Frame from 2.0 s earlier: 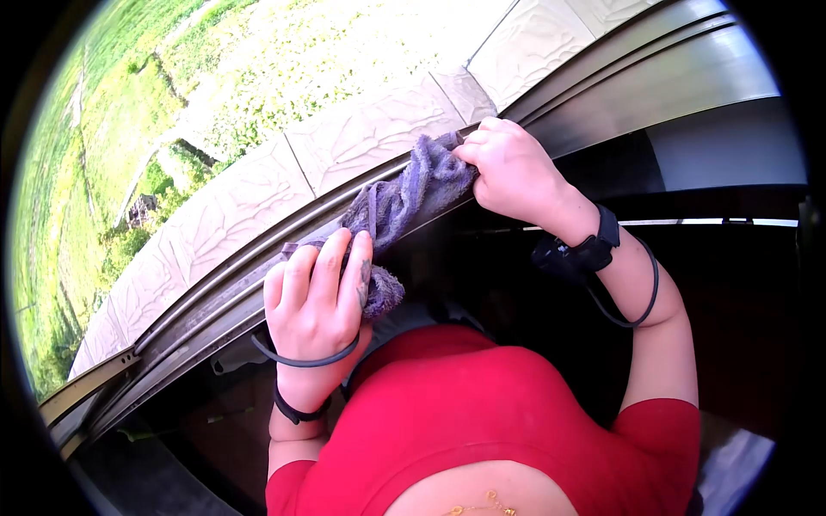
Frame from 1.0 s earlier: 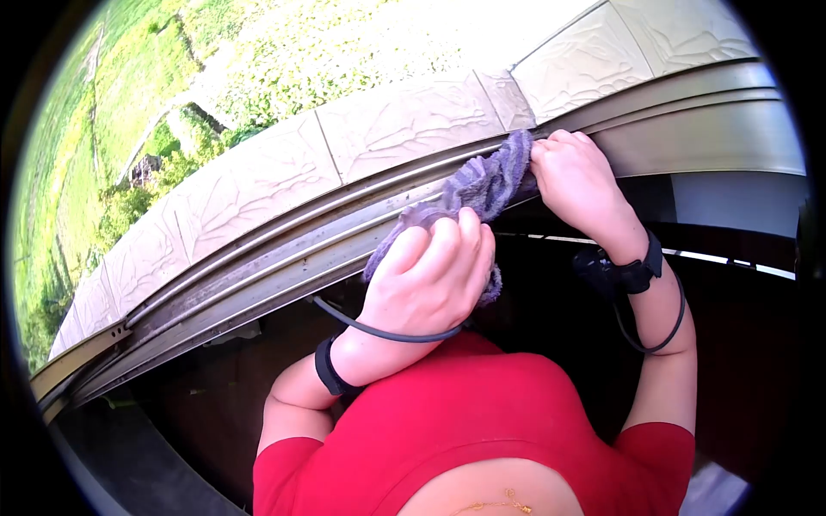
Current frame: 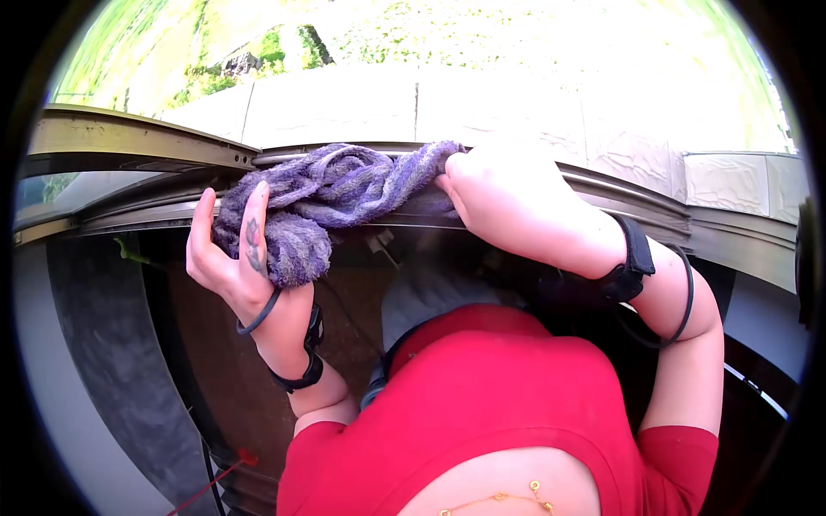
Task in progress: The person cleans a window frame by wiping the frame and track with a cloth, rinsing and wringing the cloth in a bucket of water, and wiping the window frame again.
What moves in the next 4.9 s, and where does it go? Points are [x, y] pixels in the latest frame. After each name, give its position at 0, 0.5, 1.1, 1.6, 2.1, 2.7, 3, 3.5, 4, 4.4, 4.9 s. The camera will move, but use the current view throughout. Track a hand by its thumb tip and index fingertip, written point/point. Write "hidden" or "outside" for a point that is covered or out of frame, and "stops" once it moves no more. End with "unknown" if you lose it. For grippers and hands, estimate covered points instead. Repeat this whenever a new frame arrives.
purple striped cloth: [329, 193] [454, 193] [541, 191] [461, 206] [386, 208] [444, 222] [381, 207] [421, 218] [414, 221] [369, 219] [403, 218]
left hand: [293, 229]/[263, 182] [388, 246]/[362, 200] [518, 301]/[504, 240] [424, 286]/[417, 271] [345, 282]/[337, 280] [344, 277]/[336, 274] [338, 272]/[330, 267] [329, 263]/[323, 257] [340, 254]/[328, 246] [333, 260]/[322, 253] [321, 271]/[312, 262]
right hand: [449, 187]/[472, 190] [583, 165]/[573, 127] [667, 84]/[622, 65] [388, 180]/[365, 165] [279, 176]/[267, 172] [401, 166]/[392, 169] [291, 168]/[286, 169] [379, 172]/[377, 172] [372, 165]/[377, 167] [312, 172]/[318, 167] [348, 167]/[356, 164]

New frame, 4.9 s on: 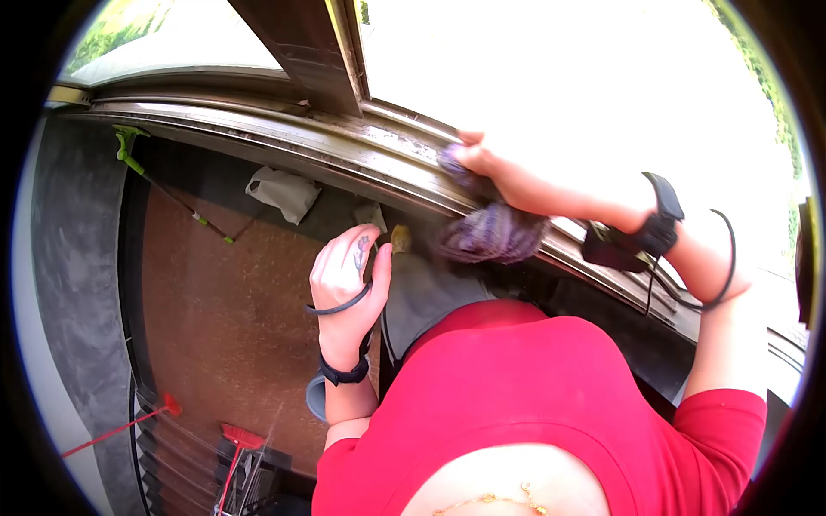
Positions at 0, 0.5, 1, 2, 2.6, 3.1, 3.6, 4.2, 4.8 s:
purple striped cloth: [490, 226] [499, 226] [486, 223] [487, 220] [466, 210] [460, 203] [529, 241] [406, 206] [600, 283]
left hand: [380, 247]/[375, 235] [378, 256]/[373, 245] [373, 257]/[366, 246] [351, 257]/[344, 244] [344, 258]/[336, 248] [359, 252]/[350, 238] [466, 267]/[463, 239] [341, 232]/[339, 219] [509, 277]/[523, 272]
right hand: [460, 158]/[459, 156] [471, 161]/[478, 166] [474, 152]/[473, 159] [466, 156]/[468, 160] [422, 130]/[417, 128] [404, 122]/[397, 121] [538, 193]/[526, 192] [389, 125]/[397, 121] [619, 249]/[615, 242]

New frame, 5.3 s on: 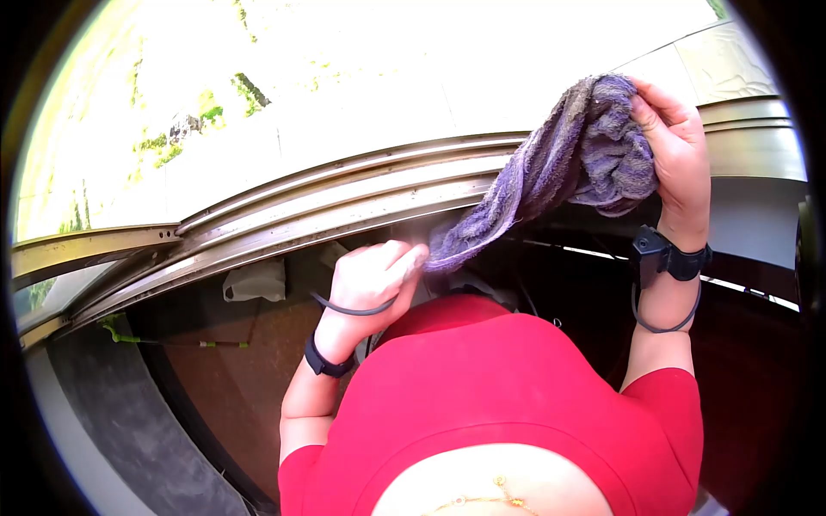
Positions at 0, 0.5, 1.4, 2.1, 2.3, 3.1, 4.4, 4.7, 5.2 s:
purple striped cloth: [561, 155] [394, 201] [325, 515] outside outside [434, 441] [425, 419] [425, 411] [424, 412]
left hand: [410, 267]/[425, 251] [267, 320]/[258, 306] [371, 470]/[364, 464] [329, 515]/outside outside [437, 438]/[437, 430] [433, 427]/[430, 424] [436, 407]/[436, 401] [419, 385]/[426, 386]
right hand: [626, 100]/[608, 74] [442, 134]/[414, 120] outside outside outside [422, 457]/[413, 454] [429, 414]/[434, 412] [432, 422]/[432, 418] [420, 401]/[410, 394]

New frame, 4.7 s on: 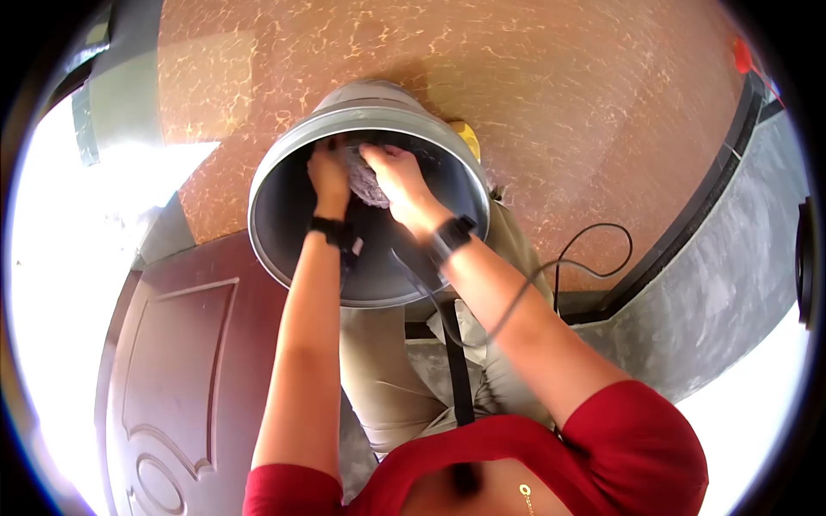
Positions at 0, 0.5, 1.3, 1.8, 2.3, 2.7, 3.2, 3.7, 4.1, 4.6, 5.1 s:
purple striped cloth: [365, 181] [369, 180] [376, 178] [376, 171] [376, 163] [363, 173] [376, 180] [391, 189] [362, 187] [370, 183] [378, 178]
left hand: [338, 134]/[332, 139] [363, 147]/[352, 123] [366, 141]/[360, 128] [353, 141]/[342, 130] [394, 158]/[389, 148] [345, 134]/[339, 127] [362, 144]/[352, 134] [391, 155]/[393, 161] [331, 147]/[335, 156] [372, 142]/[356, 129] [387, 175]/[384, 163]
right hand: [360, 149]/[355, 155] [375, 134]/[393, 132] [380, 131]/[373, 131] [363, 152]/[380, 138] [369, 137]/[359, 139] [369, 127]/[365, 125] [382, 143]/[387, 140] [382, 128]/[359, 147] [365, 152]/[365, 161] [374, 134]/[386, 127] [369, 119]/[364, 117]

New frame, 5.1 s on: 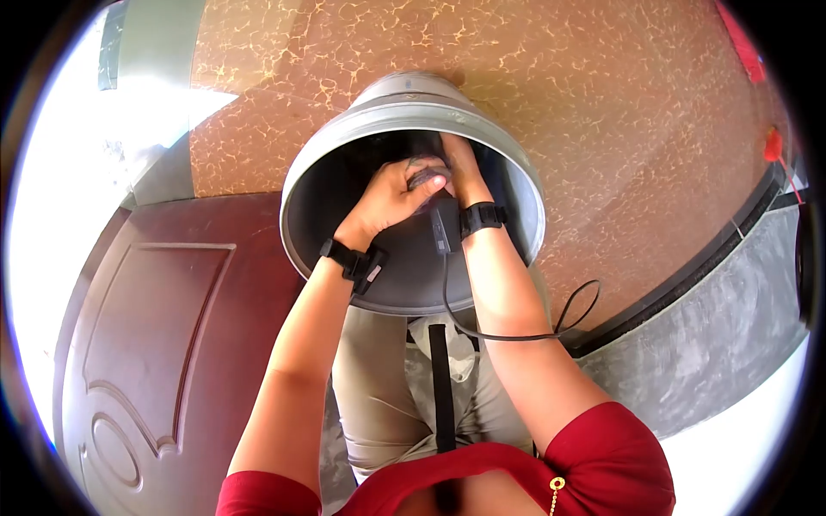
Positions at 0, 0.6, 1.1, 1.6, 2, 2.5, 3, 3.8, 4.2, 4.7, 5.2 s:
purple striped cloth: [427, 181] [431, 166] [433, 209] [435, 268] [470, 342] [442, 146] [410, 204] [405, 288] [427, 285] [433, 263] [444, 304]
left hand: [445, 183]/[440, 168] [414, 140]/[393, 136] [404, 147]/[403, 127] [428, 175]/[396, 127] [474, 220]/[471, 193] [397, 144]/[395, 137] [399, 269]/[396, 238] [337, 233]/[357, 217] [371, 210]/[419, 195] [450, 219]/[447, 213] [411, 220]/[444, 229]
right hand: [432, 116]/[424, 112] [444, 134]/[444, 128] [422, 121]/[430, 108] [460, 376]/[422, 341] [477, 504]/[452, 479] [455, 184]/[468, 149] [467, 161]/[455, 178] [465, 306]/[413, 296] [452, 335]/[438, 308] [443, 317]/[453, 280] [445, 389]/[438, 331]

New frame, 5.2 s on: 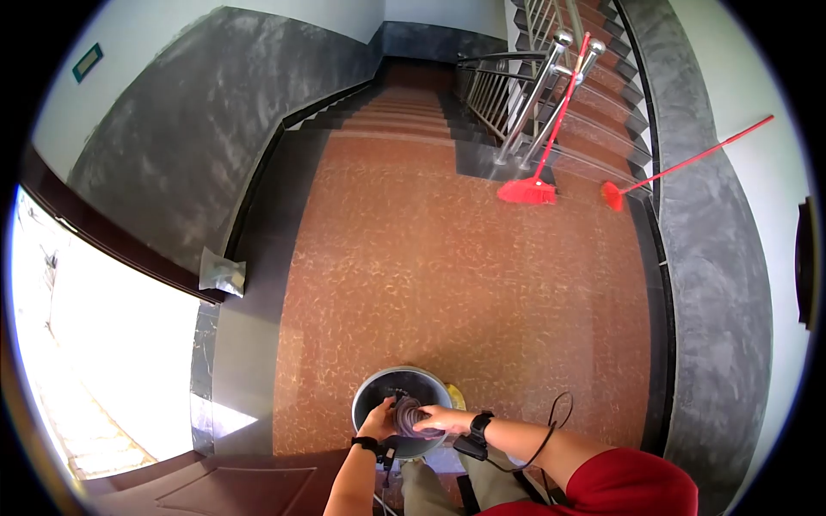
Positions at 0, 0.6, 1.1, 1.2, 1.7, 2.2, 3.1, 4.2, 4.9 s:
purple striped cloth: [409, 415] [418, 429] [409, 430] [405, 426] [393, 421] [412, 420] [466, 487] hidden hidden
left hand: [391, 398]/[405, 401] [392, 406]/[407, 407] [413, 405]/[408, 407] [408, 406]/[405, 407] [388, 410]/[387, 409] [381, 409]/[391, 408] [511, 504]/[478, 504] unknown
right hand: [412, 427]/[407, 419] [421, 424]/[414, 431] [403, 455]/[400, 434] [405, 451]/[406, 432] [405, 439]/[407, 430] [422, 414]/[415, 424] [479, 455]/[454, 457] unknown

